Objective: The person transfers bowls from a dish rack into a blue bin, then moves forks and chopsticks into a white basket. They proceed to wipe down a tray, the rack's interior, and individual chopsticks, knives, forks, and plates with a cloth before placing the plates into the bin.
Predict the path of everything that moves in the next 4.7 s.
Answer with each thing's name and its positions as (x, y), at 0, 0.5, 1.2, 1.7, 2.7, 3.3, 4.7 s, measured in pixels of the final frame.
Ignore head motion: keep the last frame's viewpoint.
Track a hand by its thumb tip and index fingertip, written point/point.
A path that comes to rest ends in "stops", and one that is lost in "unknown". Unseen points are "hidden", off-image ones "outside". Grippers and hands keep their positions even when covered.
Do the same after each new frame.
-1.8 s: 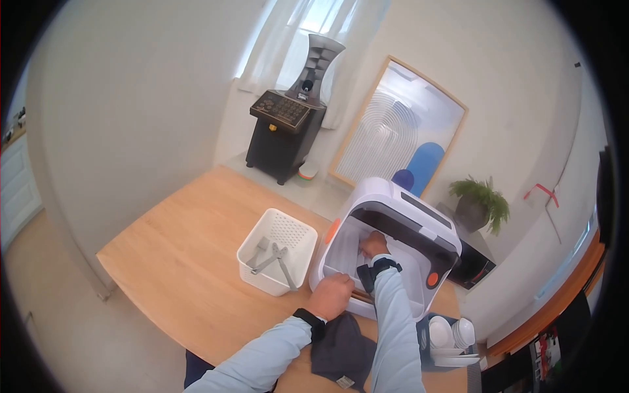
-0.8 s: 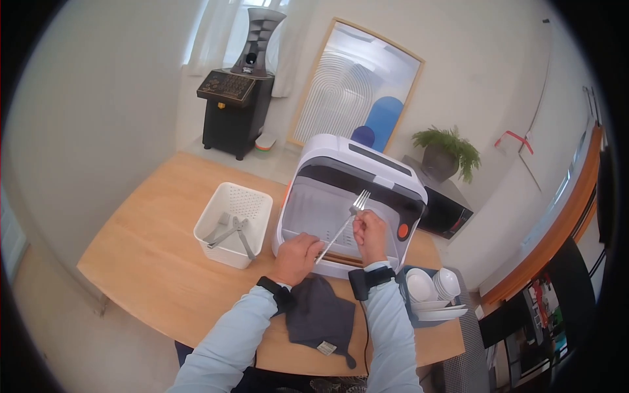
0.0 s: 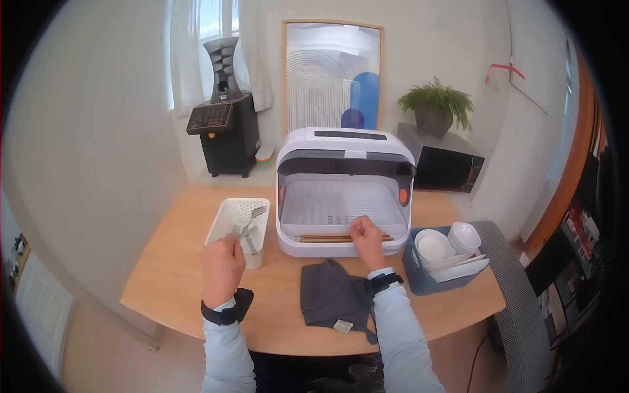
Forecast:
metal fork: (246, 227) (239, 237) (237, 235) (235, 236) (230, 238) stops
left hand: (237, 240)/(236, 249) (234, 238)/(229, 235) (234, 238)/(227, 239) (229, 231)/(225, 235) (319, 235)/(318, 237) (322, 239)/(319, 237) (306, 215)/(311, 216)
right hand: (353, 228)/(354, 226) (353, 228)/(355, 226) (357, 233)/(354, 229) (358, 235)/(356, 233) (363, 233)/(364, 233) (365, 232)/(369, 235) (332, 237)/(323, 249)

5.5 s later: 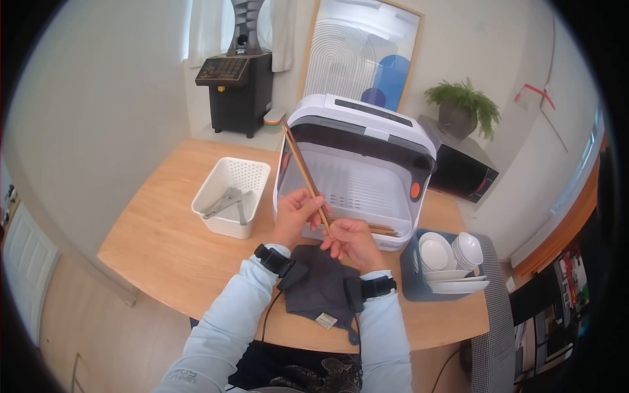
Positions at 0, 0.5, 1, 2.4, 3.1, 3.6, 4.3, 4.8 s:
light wooden chopstick: (306, 177) (316, 178) (296, 164) (245, 215) stops
dark wooden chopstick: (309, 181) (312, 179) (322, 191) (325, 203) (292, 205) (243, 200) (244, 203) (244, 205)
left hand: (320, 197)/(322, 200) (324, 201)/(326, 206) (304, 189)/(307, 193) (320, 195)/(328, 198) (288, 185)/(296, 199) (251, 181)/(248, 187) (286, 229)/(286, 215) (311, 216)/(307, 213)
right hand: (334, 223)/(326, 233) (334, 224)/(325, 233) (356, 219)/(357, 215) (368, 222)/(368, 218) (367, 225)/(363, 224) stops

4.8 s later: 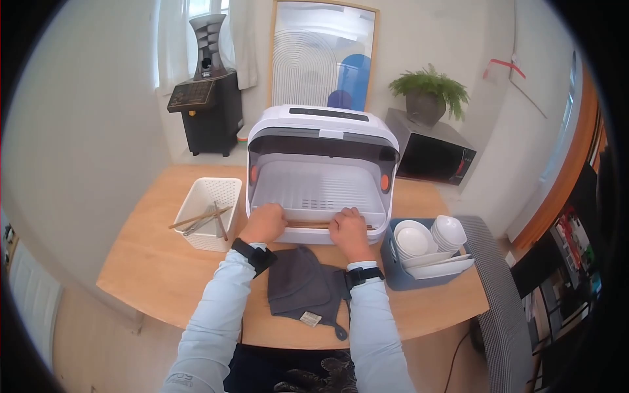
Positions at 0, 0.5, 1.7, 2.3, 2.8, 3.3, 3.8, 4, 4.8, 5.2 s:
light wooden chopstick: hidden (312, 224) (292, 198) (257, 180) (206, 215) (202, 219) stops
dark wooden chopstick: hidden hidden hidden hidden hidden hidden hidden hidden (306, 221) (304, 193)
left hand: (283, 221)/(280, 219) (286, 223)/(280, 220) (283, 190)/(291, 195) (252, 199)/(255, 210) (196, 210)/(191, 203) (278, 221)/(278, 218) (278, 220)/(276, 217) (281, 219)/(279, 217) (275, 215)/(276, 211) (283, 216)/(286, 212)
right hand: (334, 222)/(336, 223) (333, 222)/(333, 224) (321, 218)/(323, 216) (324, 215)/(328, 220) (327, 222)/(329, 224) (332, 222)/(332, 225) (347, 219)/(347, 221) (348, 221)/(349, 221) (334, 229)/(337, 227) (323, 213)/(319, 217)

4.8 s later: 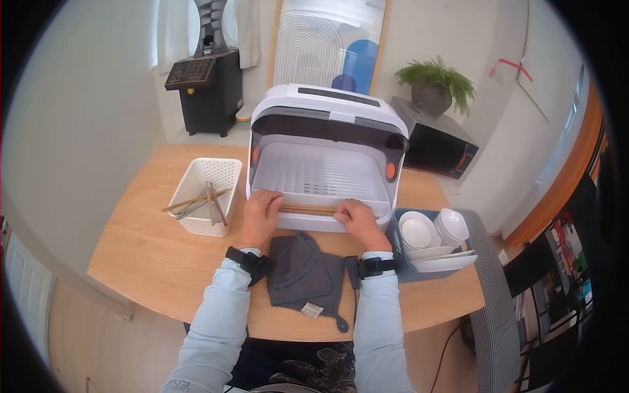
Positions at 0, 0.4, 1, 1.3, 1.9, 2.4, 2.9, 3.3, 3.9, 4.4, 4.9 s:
dark wooden chopstick: (309, 207) (309, 177) (256, 190) (242, 195) (216, 206) (216, 206) (216, 206) (216, 206) hidden hidden hidden
light wooden chopstick: hidden hidden hidden hidden (311, 209) (314, 195) (279, 178) (236, 190) (214, 206) stops
light wooden chopstick: hidden hidden hidden hidden hidden hidden hidden hidden (309, 208) (297, 177) (240, 191)
left hand: (278, 200)/(278, 195) (287, 201)/(290, 196) (253, 181)/(264, 195) (197, 183)/(221, 179) (259, 181)/(279, 185) (294, 207)/(298, 210) (297, 204)/(304, 204) (231, 185)/(249, 190) (253, 183)/(259, 186) (300, 203)/(304, 207) (239, 186)/(253, 197)
right hand: (338, 216)/(341, 215) (329, 200)/(324, 203) (316, 206)/(313, 212) (345, 206)/(347, 205) (339, 212)/(341, 214) (348, 199)/(350, 199) (303, 216)/(299, 229) (346, 208)/(348, 209) (342, 212)/(347, 213) (331, 205)/(328, 219) (341, 206)/(344, 207)

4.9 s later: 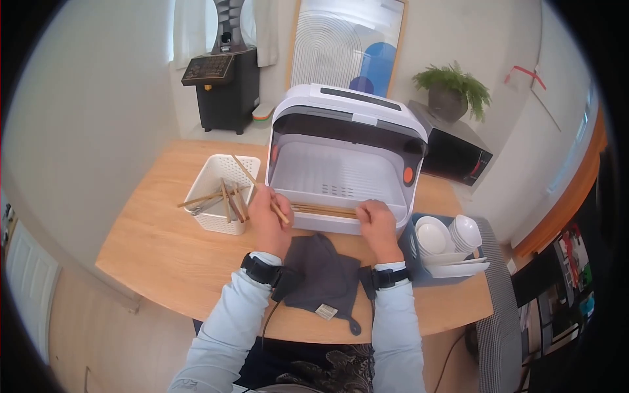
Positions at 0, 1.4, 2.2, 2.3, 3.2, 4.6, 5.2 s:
light wooden chopstick: (260, 190) (225, 202) (225, 202) (225, 202) hidden hidden hidden
dark wooden chopstick: hidden (329, 210) (305, 186) (302, 189) (222, 203) hidden hidden
dark wooden chopstick: hidden hidden hidden hidden (324, 209) (279, 200) (223, 204)
left hand: (260, 184)/(273, 196) (287, 184)/(292, 187) (327, 210)/(331, 211) (317, 203)/(322, 208) (226, 177)/(231, 175) (282, 192)/(287, 198) (211, 190)/(208, 183)
right hand: (360, 208)/(363, 209) (358, 220)/(361, 218) (330, 219)/(325, 218) (326, 223)/(320, 223) (353, 218)/(355, 217) (348, 212)/(352, 212) (354, 214)/(358, 217)

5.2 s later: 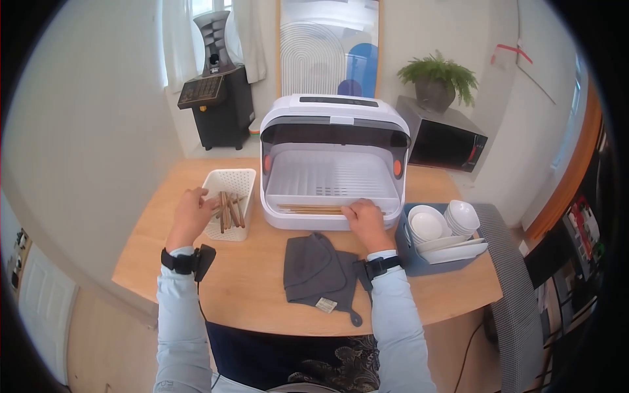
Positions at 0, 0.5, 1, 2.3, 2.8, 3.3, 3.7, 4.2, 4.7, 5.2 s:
light wooden chopstick: hidden hidden hidden hidden hidden hidden hidden (324, 209) (337, 178) (288, 193)
left hand: (210, 200)/(208, 195) (249, 227)/(248, 220) (234, 217)/(230, 216) (269, 262)/(255, 276) (252, 287)/(222, 315) (286, 240)/(296, 222) (295, 236)/(303, 215) (294, 234)/(302, 211) (293, 227)/(296, 210) (304, 212)/(313, 216)
right hand: (345, 210)/(350, 213) (345, 209)/(350, 211) (346, 209)/(351, 212) (350, 206)/(357, 211) (349, 207)/(356, 211) (352, 207)/(359, 212) (353, 207)/(357, 211) (354, 210)/(361, 212) (362, 196)/(364, 199) (312, 224)/(308, 227)

